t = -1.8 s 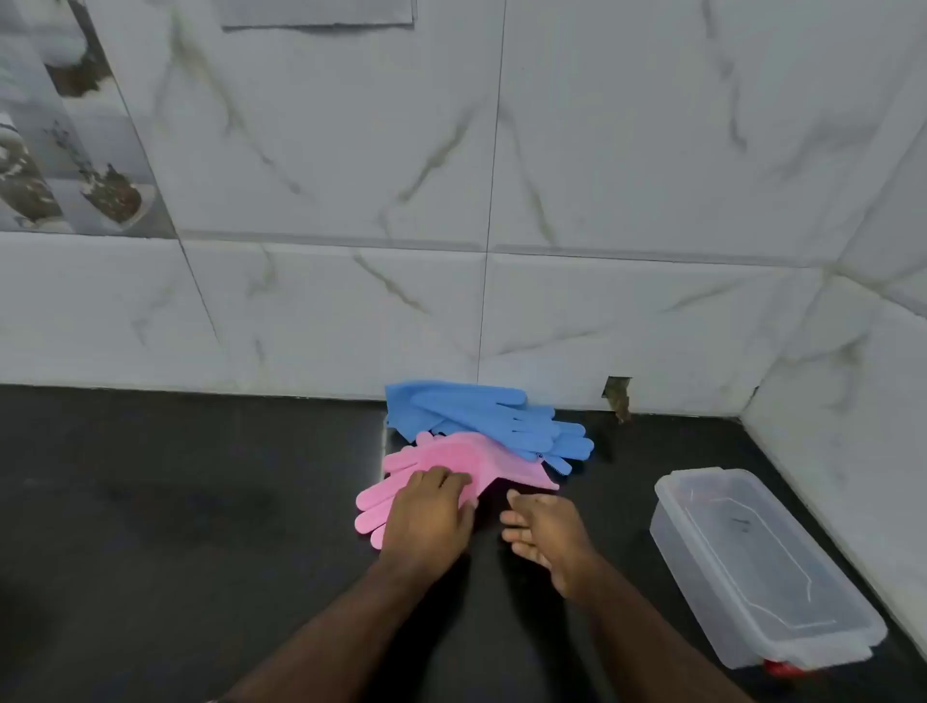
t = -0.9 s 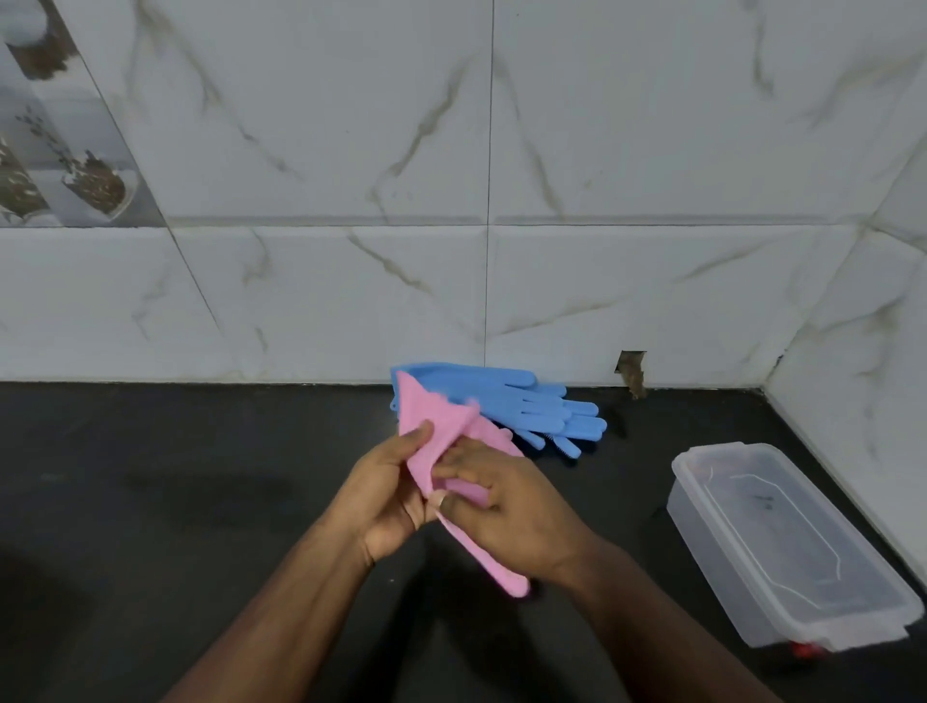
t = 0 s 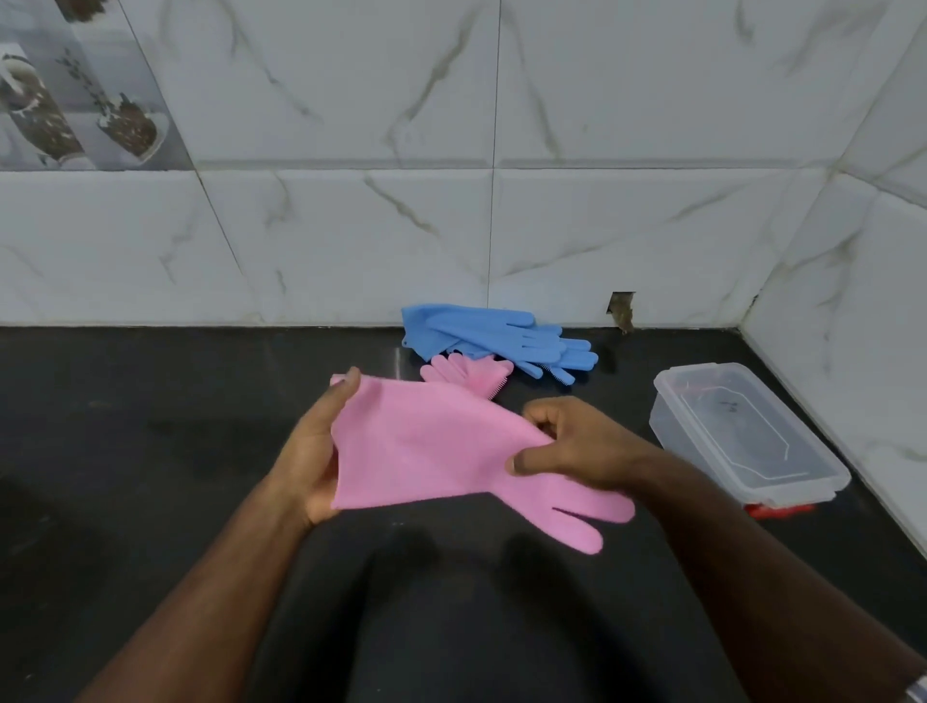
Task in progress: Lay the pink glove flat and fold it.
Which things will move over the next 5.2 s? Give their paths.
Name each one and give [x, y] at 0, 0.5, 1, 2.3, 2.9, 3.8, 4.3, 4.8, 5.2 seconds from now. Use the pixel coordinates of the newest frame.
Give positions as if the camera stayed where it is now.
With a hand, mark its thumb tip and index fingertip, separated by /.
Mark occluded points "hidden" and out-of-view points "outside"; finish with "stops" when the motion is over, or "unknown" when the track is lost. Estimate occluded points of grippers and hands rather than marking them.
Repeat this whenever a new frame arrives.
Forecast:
pink rubber glove: [456, 452] [475, 423] [508, 510] [505, 493] [507, 529] [504, 542] stops
pink rubber glove: [466, 375] [466, 375] [466, 375] [466, 375] [466, 375] [466, 375] [460, 377] [460, 383] [491, 384]
left hand: [370, 369]/[409, 386] [397, 426]/[413, 422] [421, 538]/[431, 515] [441, 541]/[439, 486] [423, 563]/[417, 552] [444, 454]/[438, 432] [450, 435]/[444, 406] [440, 427]/[438, 411] [437, 345]/[444, 347]
right hand: [509, 465]/[524, 452] [549, 446]/[548, 419] [588, 504]/[600, 466] [528, 537]/[519, 509] [559, 567]/[546, 557] [531, 427]/[533, 417] [487, 392]/[503, 359] [480, 391]/[499, 402] [491, 316]/[484, 316]

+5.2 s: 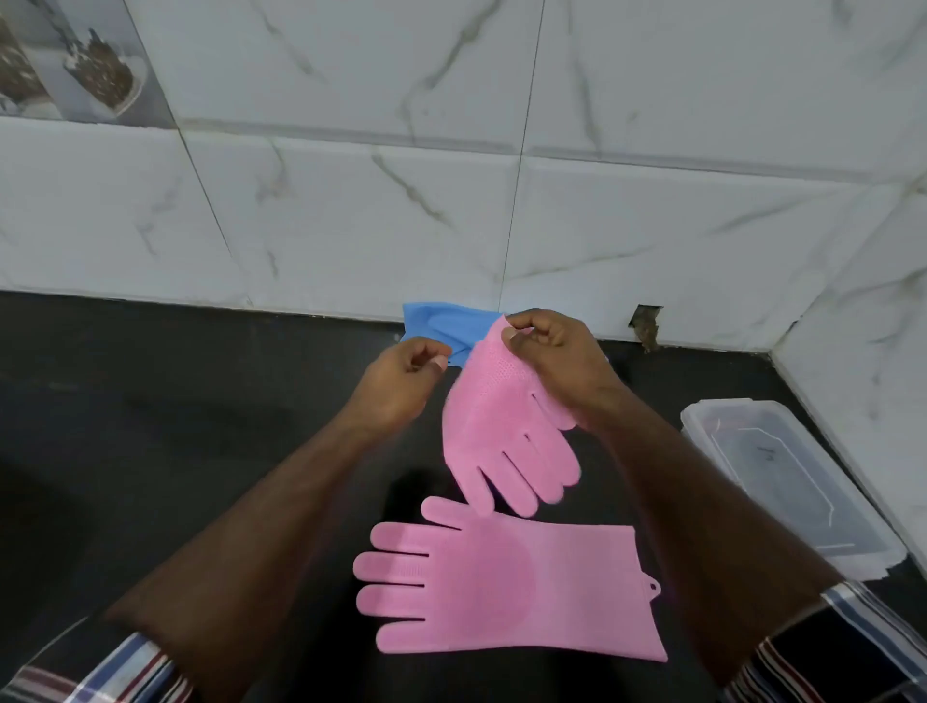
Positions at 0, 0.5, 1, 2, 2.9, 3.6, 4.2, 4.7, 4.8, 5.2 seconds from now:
pink rubber glove: [503, 420] [535, 472] [501, 442] [576, 508] [537, 405] [574, 486] [539, 556] [503, 576] [503, 577] [497, 588]
left hand: [441, 358]/[449, 360] [526, 385]/[522, 401] [474, 362]/[488, 359] [500, 386]/[519, 394] [508, 335]/[536, 345] [453, 329]/[492, 350] [395, 445]/[422, 469] [366, 532]/[381, 534] [364, 535]/[381, 535] [360, 549]/[377, 531]
right hand: [506, 332]/[499, 331] [535, 391]/[521, 388] [576, 446]/[560, 474] [628, 414]/[593, 405] [536, 481]/[502, 420] [597, 478]/[581, 452] [636, 502]/[642, 488] [557, 635]/[548, 595] [560, 626]/[546, 598] [590, 630]/[560, 605]

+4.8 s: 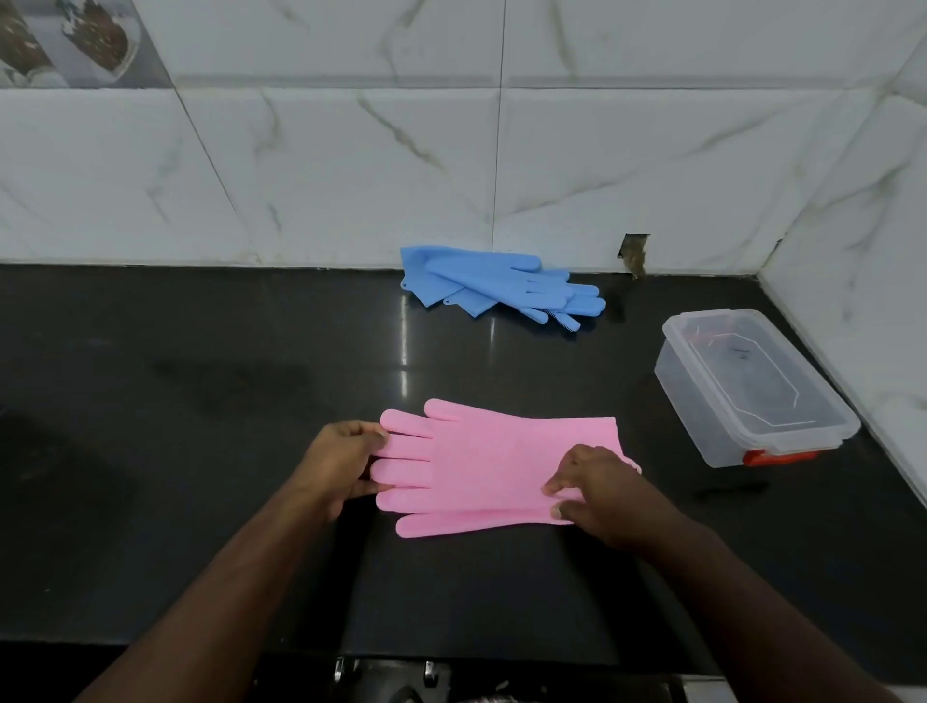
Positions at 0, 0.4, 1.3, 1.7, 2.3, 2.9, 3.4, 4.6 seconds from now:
left hand: [378, 441]/[393, 442] [375, 452]/[389, 438] [385, 454]/[372, 458] [369, 455]/[371, 461] [381, 445]/[380, 449] [376, 443]/[375, 435] [381, 431]/[383, 429] [436, 392]/[440, 398]
right hand: [552, 505]/[540, 486] [578, 505]/[552, 488] [494, 518]/[484, 506] [515, 482]/[508, 472] [602, 422]/[604, 426] [604, 453]/[612, 425] [631, 448]/[613, 443] [629, 434]/[629, 434]

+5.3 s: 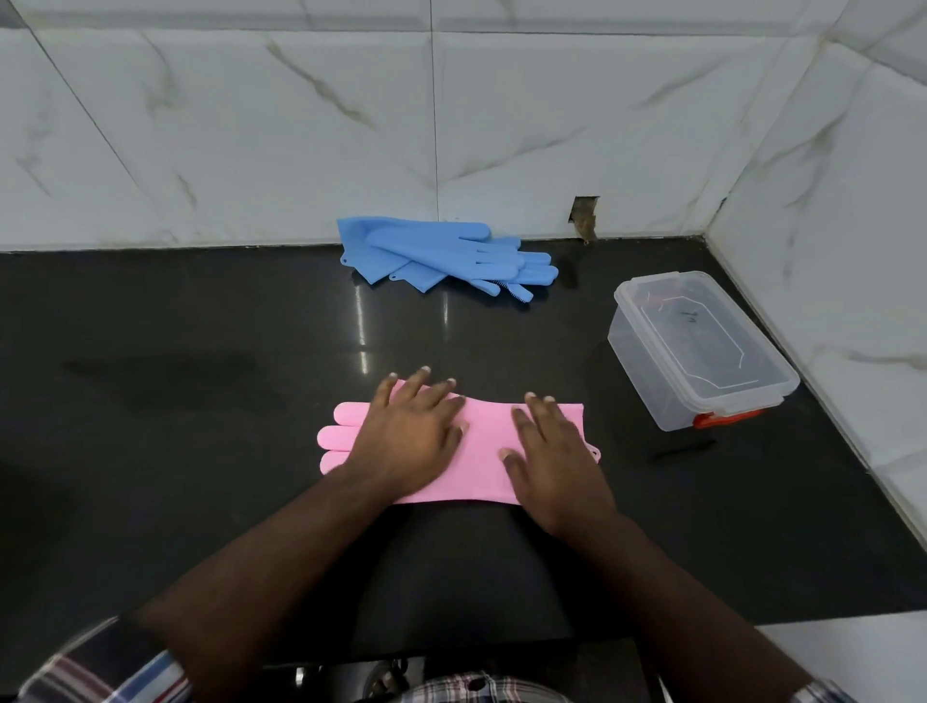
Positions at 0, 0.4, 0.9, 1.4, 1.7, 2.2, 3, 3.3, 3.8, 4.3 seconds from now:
pink rubber glove: [478, 449] [478, 449] [477, 449] [471, 454] [470, 456] [465, 457] [464, 452] [466, 454] [455, 454] [463, 457]
left hand: [457, 423]/[462, 397] [460, 441]/[460, 397] [444, 496]/[443, 458] [401, 496]/[407, 486] [370, 486]/[384, 477] [346, 451]/[355, 441] [339, 388]/[341, 394] [340, 398]/[329, 408] [310, 433]/[311, 436] [363, 409]/[369, 413]
right hand: [507, 447]/[517, 404] [514, 445]/[522, 402] [561, 511]/[560, 488] [571, 523]/[560, 508] [567, 524]/[562, 514] [557, 514]/[557, 507] [550, 520]/[548, 503] [548, 515]/[552, 507] [572, 469]/[593, 452] [558, 467]/[583, 461]

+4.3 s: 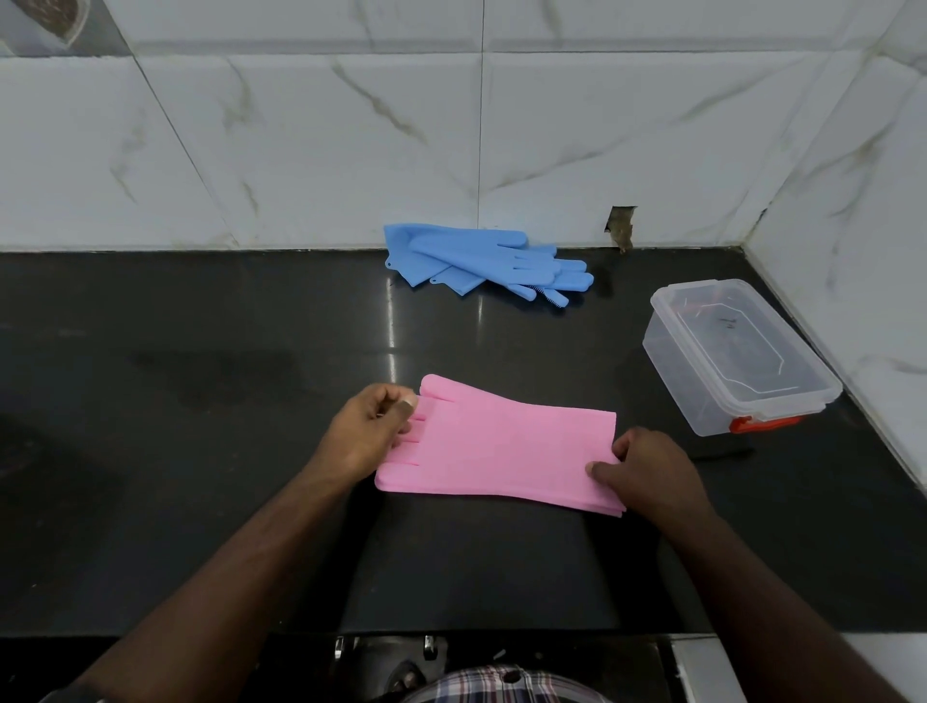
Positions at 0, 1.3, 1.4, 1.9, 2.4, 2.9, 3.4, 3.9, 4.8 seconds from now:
pink rubber glove: [500, 449] [513, 446] [509, 442] [455, 460] [452, 442] [456, 436] [453, 445] [445, 445] [474, 441]
left hand: [408, 399]/[413, 404] [401, 453]/[406, 416] [399, 455]/[407, 416] [402, 455]/[417, 413] [403, 457]/[421, 414] [396, 436]/[406, 419] [397, 446]/[412, 422] [404, 436]/[414, 402] [452, 444]/[439, 394]
right hand: [592, 465]/[617, 461] [606, 401]/[603, 371] [581, 394]/[577, 362] [444, 405]/[436, 378] [415, 410]/[403, 391] [423, 444]/[401, 415] [474, 441]/[471, 410] [452, 457]/[451, 421] [462, 462]/[486, 404]

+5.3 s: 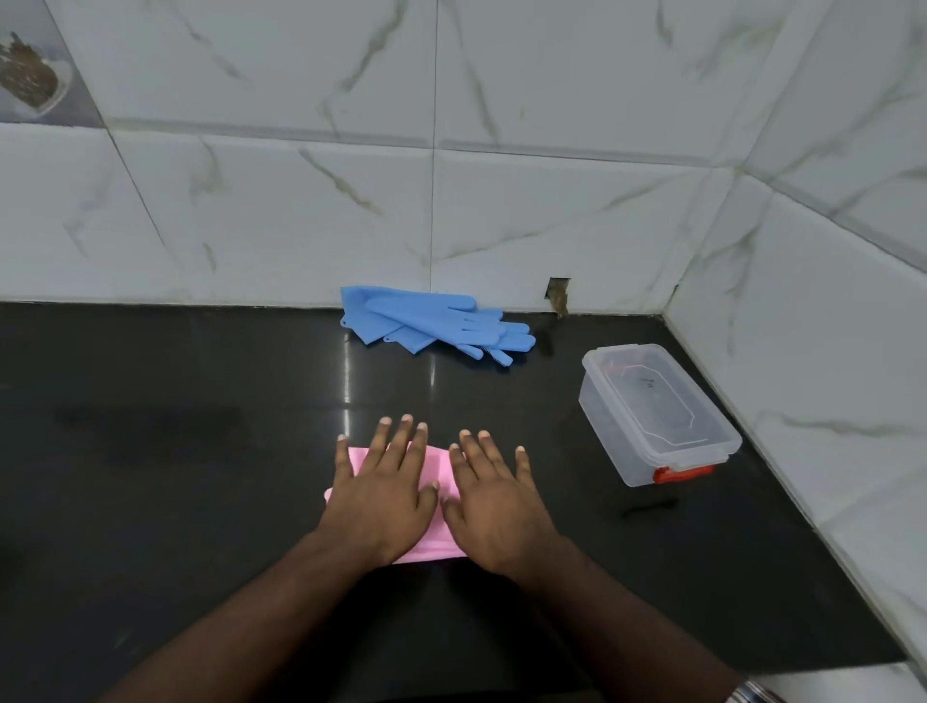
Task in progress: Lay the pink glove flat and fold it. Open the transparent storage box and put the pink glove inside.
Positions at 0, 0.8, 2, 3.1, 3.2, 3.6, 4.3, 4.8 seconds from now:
transparent storage box with red latches: [655, 417] [647, 422] [530, 445] [552, 464] [555, 461] [551, 449] [556, 445] [561, 456]
transparent box lid: [660, 403] [659, 405] [528, 430] [550, 449] [551, 446] [547, 435] [550, 428] [560, 388]
left hand: [431, 478]/[419, 420] [626, 439]/[596, 387] [481, 404]/[469, 399] [517, 409]/[498, 383] [521, 405]/[501, 381] [508, 398]/[485, 373] [511, 392]/[499, 370] [520, 326]/[518, 305]
right hand: [448, 489]/[455, 439] [661, 418]/[689, 389] [555, 379]/[547, 387] [537, 370]/[527, 341] [552, 368]/[550, 342] [568, 371]/[569, 385] [567, 358]/[571, 354] [593, 310]/[588, 310]

